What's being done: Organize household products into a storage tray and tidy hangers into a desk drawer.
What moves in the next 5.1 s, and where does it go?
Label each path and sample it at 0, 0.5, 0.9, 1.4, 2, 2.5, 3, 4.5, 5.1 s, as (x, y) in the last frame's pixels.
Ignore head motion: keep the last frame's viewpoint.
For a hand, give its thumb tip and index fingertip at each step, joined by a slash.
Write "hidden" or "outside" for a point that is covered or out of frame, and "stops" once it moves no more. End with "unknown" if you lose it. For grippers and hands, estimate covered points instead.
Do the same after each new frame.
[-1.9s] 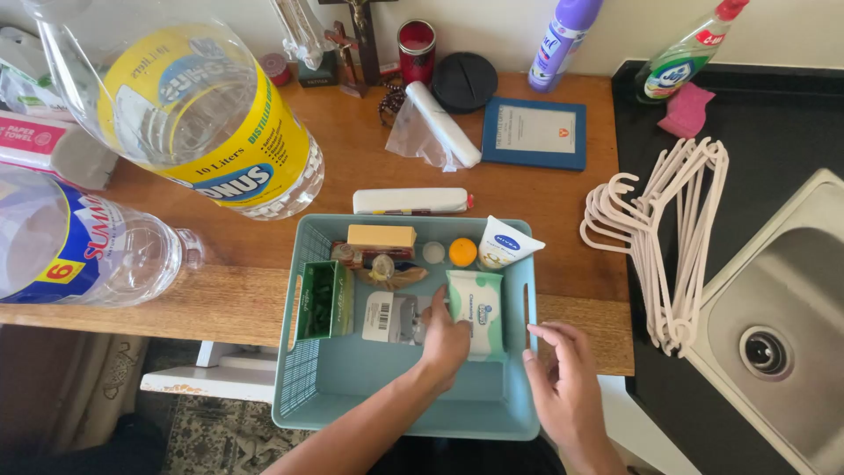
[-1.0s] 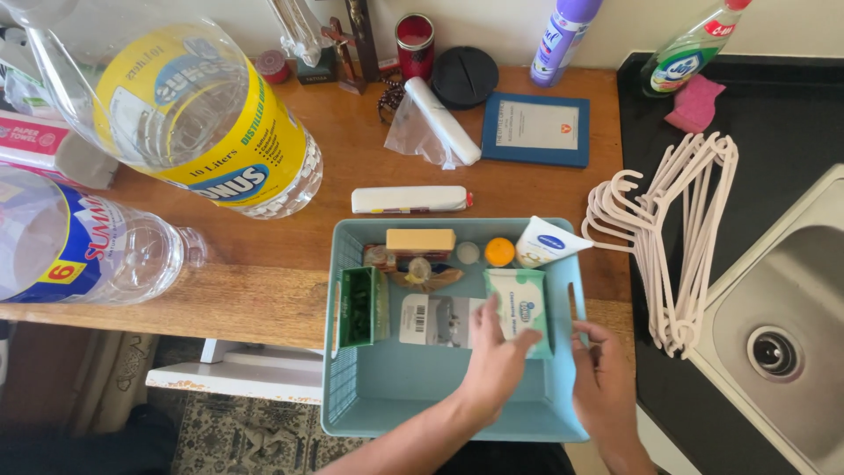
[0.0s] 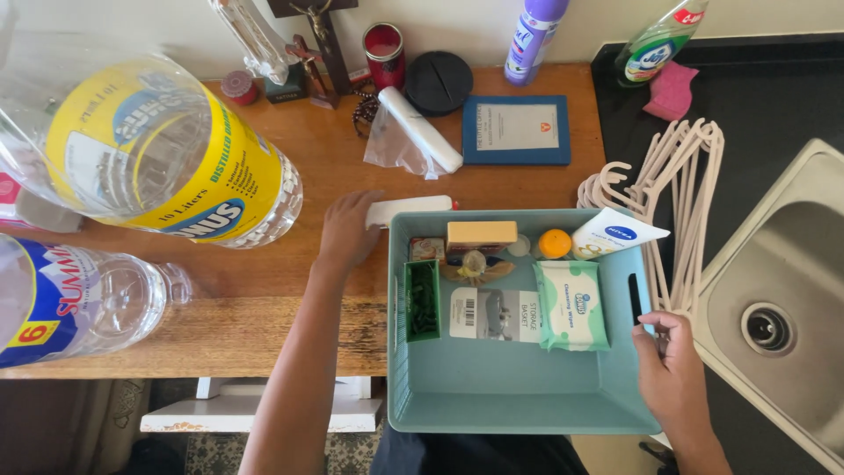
white roll with red end: (411, 208) (370, 156) (582, 392) (494, 391) (482, 385) (471, 391) stops
roll of translucent plastic bags: (418, 131) (418, 131) (418, 131) (418, 131) (418, 131) (418, 131) (398, 129) (537, 371) (580, 443)
left hand: (377, 226)/(378, 192) (365, 196)/(343, 166) (520, 422)/(529, 364) (498, 390)/(473, 360) (494, 406)/(467, 384) (433, 393)/(444, 372) (372, 302)/(365, 288) (461, 367)/(454, 359) (561, 413)/(558, 381)
right hand: (635, 333)/(645, 322) (634, 333)/(647, 320) (656, 336)/(622, 319) (512, 398)/(493, 373) (495, 390)/(486, 363) (445, 150)/(451, 139) (427, 162)/(429, 137) (579, 437)/(556, 364) outside/(614, 431)

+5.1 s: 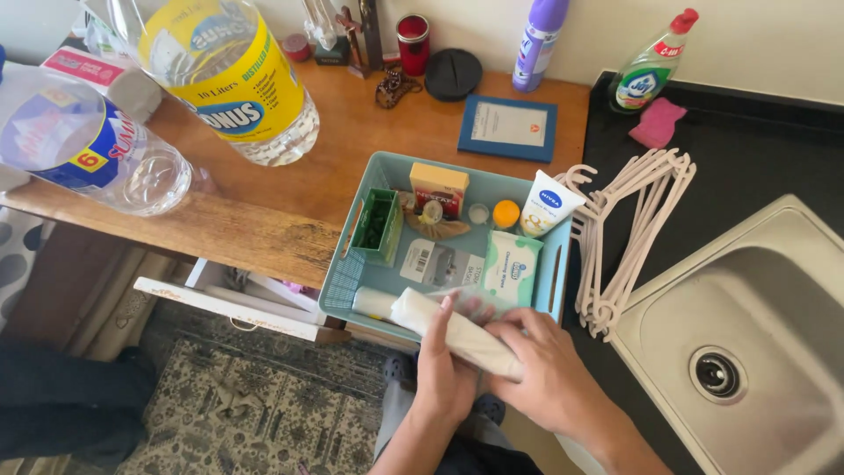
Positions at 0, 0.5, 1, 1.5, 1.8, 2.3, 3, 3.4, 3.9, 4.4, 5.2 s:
roll of translucent plastic bags: (458, 335) (435, 305) (438, 309) (441, 307) (445, 302) (437, 311) (430, 306) (428, 304) (426, 299) (429, 300) (427, 283)
left hand: (447, 305)/(458, 292) (401, 270)/(430, 273) (393, 253)/(406, 245) (391, 262)/(386, 258) (388, 266)/(397, 261) (386, 264)/(394, 257) (387, 317)/(392, 241) (382, 320)/(395, 273) (378, 306)/(397, 272) (383, 303)/(398, 270) (376, 271)/(373, 253)
right hand: (493, 379)/(485, 326) (467, 346)/(472, 306) (481, 335)/(475, 323) (505, 303)/(487, 304) (512, 294)/(503, 300) (477, 315)/(471, 308) (496, 288)/(474, 296) (459, 336)/(468, 294) (464, 336)/(463, 299) (464, 314)/(461, 293) (482, 297)/(479, 286)

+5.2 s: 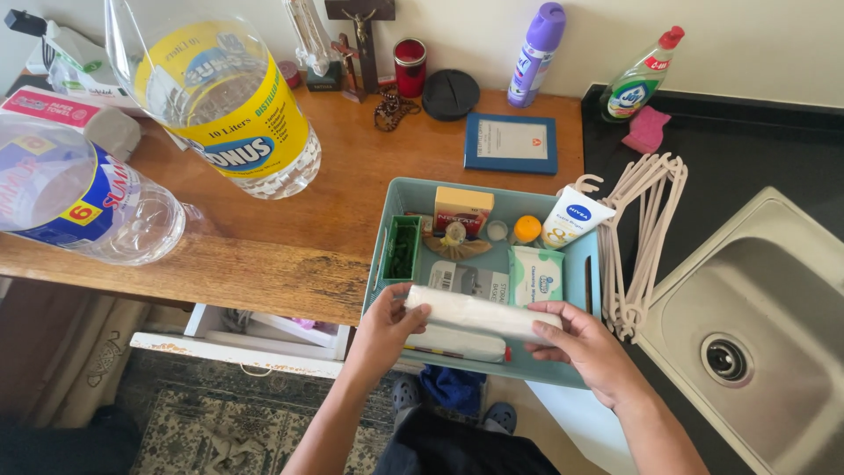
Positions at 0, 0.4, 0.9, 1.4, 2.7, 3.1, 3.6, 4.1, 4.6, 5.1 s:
roll of translucent plastic bags: (483, 315) (473, 329) (448, 342) stops
left hand: (426, 306)/(415, 286) (420, 316)/(403, 295) (377, 307)/(369, 294) (438, 336)/(431, 314) (377, 300)/(361, 274) (377, 303)/(369, 281) (378, 301)/(364, 274) (403, 266)/(379, 236) (422, 286)/(390, 232) (424, 289)/(396, 233)
right hand: (539, 324)/(529, 311) (526, 344)/(515, 329) (488, 355)/(486, 335) (488, 342)/(489, 338) (499, 339)/(512, 358) (492, 346)/(506, 362) (544, 321)/(547, 314) (579, 294)/(608, 266) (582, 280)/(600, 261) (581, 281)/(601, 263)

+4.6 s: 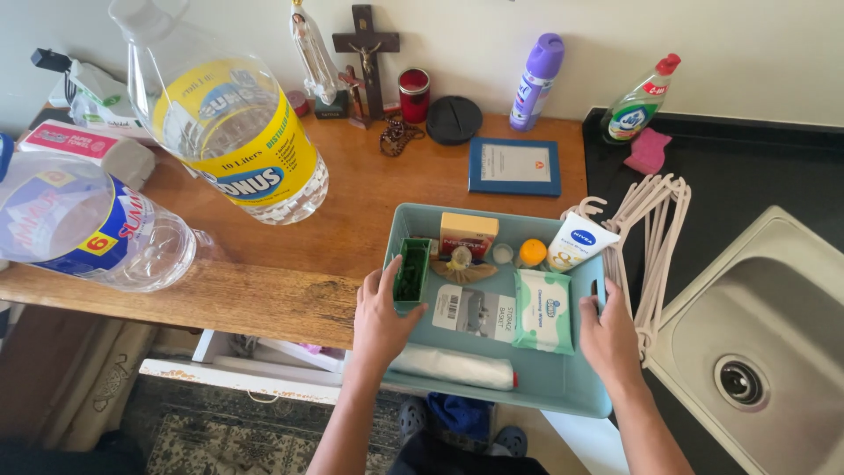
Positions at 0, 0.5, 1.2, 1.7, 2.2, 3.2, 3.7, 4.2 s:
open green carton: (411, 270) (410, 271) (413, 271) (411, 274) (413, 276) (414, 274) (401, 297) (343, 335)
left hand: (425, 306)/(393, 253) (427, 309)/(400, 254) (425, 301)/(386, 274) (427, 302)/(385, 271) (432, 306)/(392, 258) (430, 306)/(386, 271) (407, 325)/(374, 298) (346, 360)/(301, 337)
right hand: (584, 299)/(602, 280) (583, 300)/(603, 282) (585, 301)/(602, 280) (589, 302)/(605, 281) (589, 304)/(607, 282) (585, 309)/(608, 278) (586, 305)/(615, 271) (411, 272)/(407, 252)

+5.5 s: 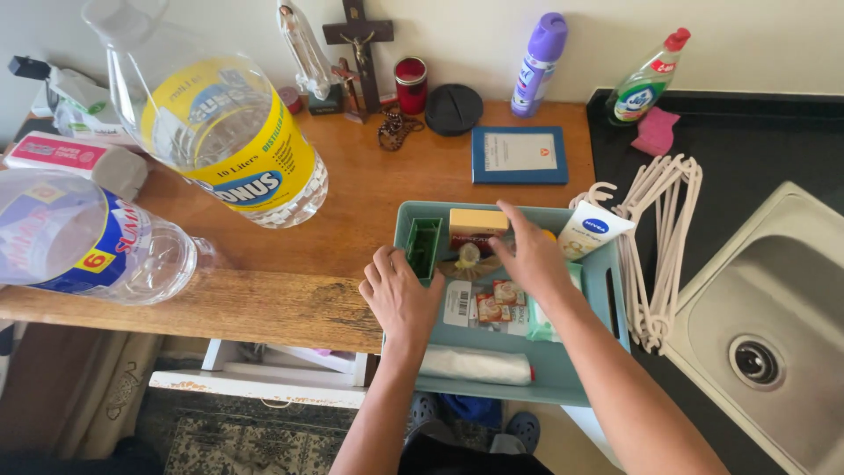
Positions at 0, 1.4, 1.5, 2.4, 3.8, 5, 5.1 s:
small red and white packets: (500, 302) (493, 309) (492, 310) (484, 311) (420, 304) (455, 331) (455, 331)
left hand: (436, 274)/(402, 252) (487, 314)/(468, 308) (492, 319)/(468, 302) (483, 326)/(475, 292) (389, 347)/(384, 343) (410, 309)/(394, 295) (412, 315)/(395, 294)
right hand: (493, 240)/(508, 201) (500, 307)/(509, 292) (498, 314)/(508, 294) (498, 321)/(495, 295) (427, 310)/(434, 306) (620, 320)/(610, 308) (623, 328)/(613, 313)

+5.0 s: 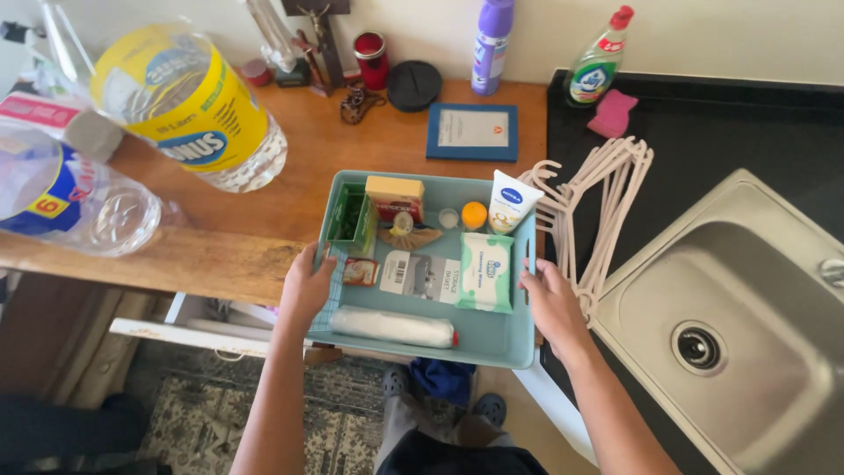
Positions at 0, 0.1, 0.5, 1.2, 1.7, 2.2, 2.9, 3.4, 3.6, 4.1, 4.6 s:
teal plastic storage tray: (429, 268) (432, 276) (444, 282) (449, 279) (444, 272) stops
small winged angel figurine: (406, 231) (406, 231) (406, 231) (406, 231) (406, 231) (406, 231) (406, 231) (406, 231) (406, 231) (406, 231) (424, 254)
left hand: (332, 258)/(323, 247) (335, 264)/(324, 247) (336, 313)/(318, 290) (333, 308)/(317, 294) (454, 366)/(428, 335) (392, 299)/(394, 277) (416, 293)/(417, 278) (476, 295)/(453, 272) (438, 286)/(422, 255) (349, 291)/(356, 289) (280, 289)/(287, 284)
right hand: (524, 275)/(523, 267) (527, 282)/(524, 271) (532, 338)/(553, 298) (535, 344)/(549, 299) (561, 371)/(567, 333) (504, 388)/(507, 357) (495, 364)/(499, 348) (485, 347)/(494, 327) (468, 326)/(476, 308) (399, 239)/(412, 213) (402, 253)/(410, 238)

